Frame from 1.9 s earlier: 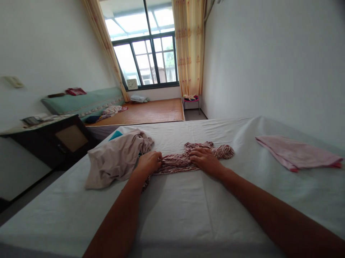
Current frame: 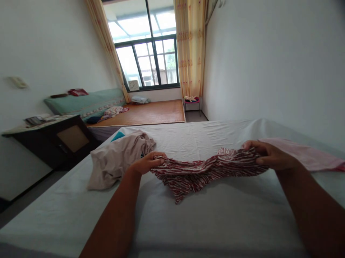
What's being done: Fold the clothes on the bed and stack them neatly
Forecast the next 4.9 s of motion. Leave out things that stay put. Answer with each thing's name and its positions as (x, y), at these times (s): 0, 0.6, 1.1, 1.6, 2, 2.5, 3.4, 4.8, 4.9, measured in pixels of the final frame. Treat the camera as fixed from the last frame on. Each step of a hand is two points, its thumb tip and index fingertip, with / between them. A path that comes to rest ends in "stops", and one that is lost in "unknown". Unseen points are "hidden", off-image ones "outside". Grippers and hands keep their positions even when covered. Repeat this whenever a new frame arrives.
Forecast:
red and white striped shirt: (204, 172) (196, 148) (192, 147) (192, 148) (194, 149) (197, 149) (197, 157) (194, 161) (193, 160)
left hand: (166, 163)/(165, 166) (159, 144)/(162, 142) (163, 157)/(168, 156) (164, 153)/(167, 148) (159, 154)/(162, 154) (163, 153)/(164, 152) (162, 152)/(165, 151) (149, 156)/(152, 154) (159, 163)/(163, 161)
right hand: (256, 162)/(244, 152) (220, 138)/(218, 135) (235, 158)/(229, 157) (221, 150)/(218, 144) (231, 142)/(228, 142) (234, 145)/(231, 145) (224, 176)/(223, 175) (229, 176)/(224, 175) (227, 173)/(222, 173)

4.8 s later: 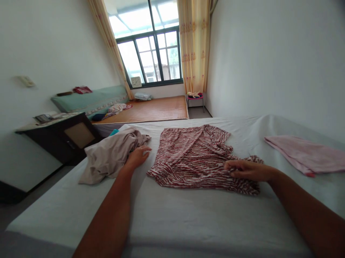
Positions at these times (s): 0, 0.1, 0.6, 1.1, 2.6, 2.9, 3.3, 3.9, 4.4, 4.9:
red and white striped shirt: (195, 159) (194, 158) (194, 152) (193, 155) (192, 159) (190, 91) (200, 122) (198, 175) (198, 152) (199, 151)
left hand: (150, 153)/(153, 151) (160, 161)/(164, 158) (142, 138)/(143, 138) (131, 155)/(131, 154) (148, 158)/(151, 158) (120, 70)/(120, 70) (118, 125)/(118, 119) (129, 193)/(130, 194) (149, 163)/(153, 158) (141, 167)/(148, 168)
right hand: (232, 175)/(226, 175) (230, 172)/(224, 172) (233, 180)/(220, 160) (252, 192)/(242, 186) (250, 147)/(245, 147) (280, 40)/(285, 35) (304, 104)/(300, 92) (289, 196)/(282, 198) (256, 181)/(247, 170) unknown

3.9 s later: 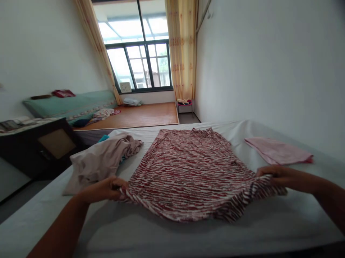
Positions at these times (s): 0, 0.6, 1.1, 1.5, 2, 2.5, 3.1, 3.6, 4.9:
red and white striped shirt: (191, 173) (190, 153) (191, 154) (190, 163) (189, 161) (191, 164) (188, 164) (194, 167) (191, 166)
left hand: (126, 196)/(126, 198) (144, 167)/(148, 162) (136, 171)/(143, 172) (152, 161)/(157, 159) (150, 156)/(154, 155) (150, 155)/(154, 153) (148, 155)/(153, 153) (149, 154)/(152, 145) (147, 154)/(146, 155)
right hand: (263, 183)/(259, 186) (240, 175)/(232, 167) unknown

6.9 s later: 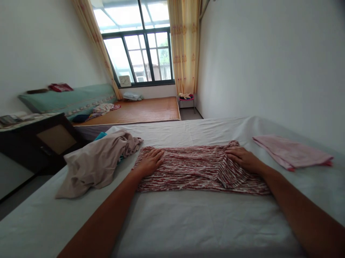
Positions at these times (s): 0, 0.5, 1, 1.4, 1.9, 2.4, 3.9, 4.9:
right hand: (231, 154)/(226, 151) (244, 149)/(247, 152) (262, 155)/(264, 156) (249, 149)/(252, 154) (245, 145)/(240, 142) (240, 147)/(236, 147) (223, 168)/(217, 158) (230, 166)/(224, 158)

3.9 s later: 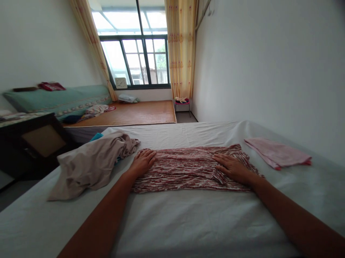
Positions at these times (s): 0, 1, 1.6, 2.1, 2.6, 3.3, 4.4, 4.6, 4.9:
red and white striped shirt: (192, 169) (191, 169) (196, 168) (206, 168) (213, 168) (210, 167) stops
left hand: (154, 159)/(156, 153) (142, 162)/(143, 157) (148, 163)/(139, 165) (177, 154)/(177, 152) (205, 160)/(202, 154) (189, 151)/(186, 149) (179, 153)/(177, 147) (177, 152)/(175, 147) (177, 154)/(172, 148)
right hand: (217, 168)/(212, 158) (224, 165)/(218, 158) (239, 157)/(232, 155) (240, 156)/(233, 155) (239, 159)/(231, 158) (237, 160)/(229, 159) (236, 161)/(228, 159) (232, 162)/(224, 160) (240, 157)/(234, 154)

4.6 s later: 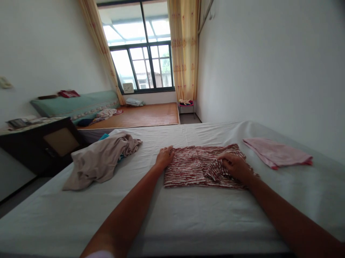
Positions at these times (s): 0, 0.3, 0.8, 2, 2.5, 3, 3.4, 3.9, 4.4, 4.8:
red and white striped shirt: (206, 167) (205, 168) (204, 167) (178, 162) (198, 161) stops
left hand: (174, 151)/(173, 146) (174, 153)/(169, 147) (171, 157)/(176, 148) (154, 156)/(153, 146) (205, 152)/(205, 143) (205, 143)/(206, 139) (200, 179)/(207, 169) (196, 181)/(205, 176) (195, 183)/(207, 186) (196, 182)/(207, 185)
right hand: (225, 161)/(218, 159) (234, 156)/(228, 153) (230, 158)/(225, 156) (230, 161)/(224, 161) (236, 157)/(229, 157) (234, 159)/(228, 158) (206, 159)/(200, 158) (201, 146)/(200, 142) (188, 156)/(184, 151) (192, 152)/(189, 148)

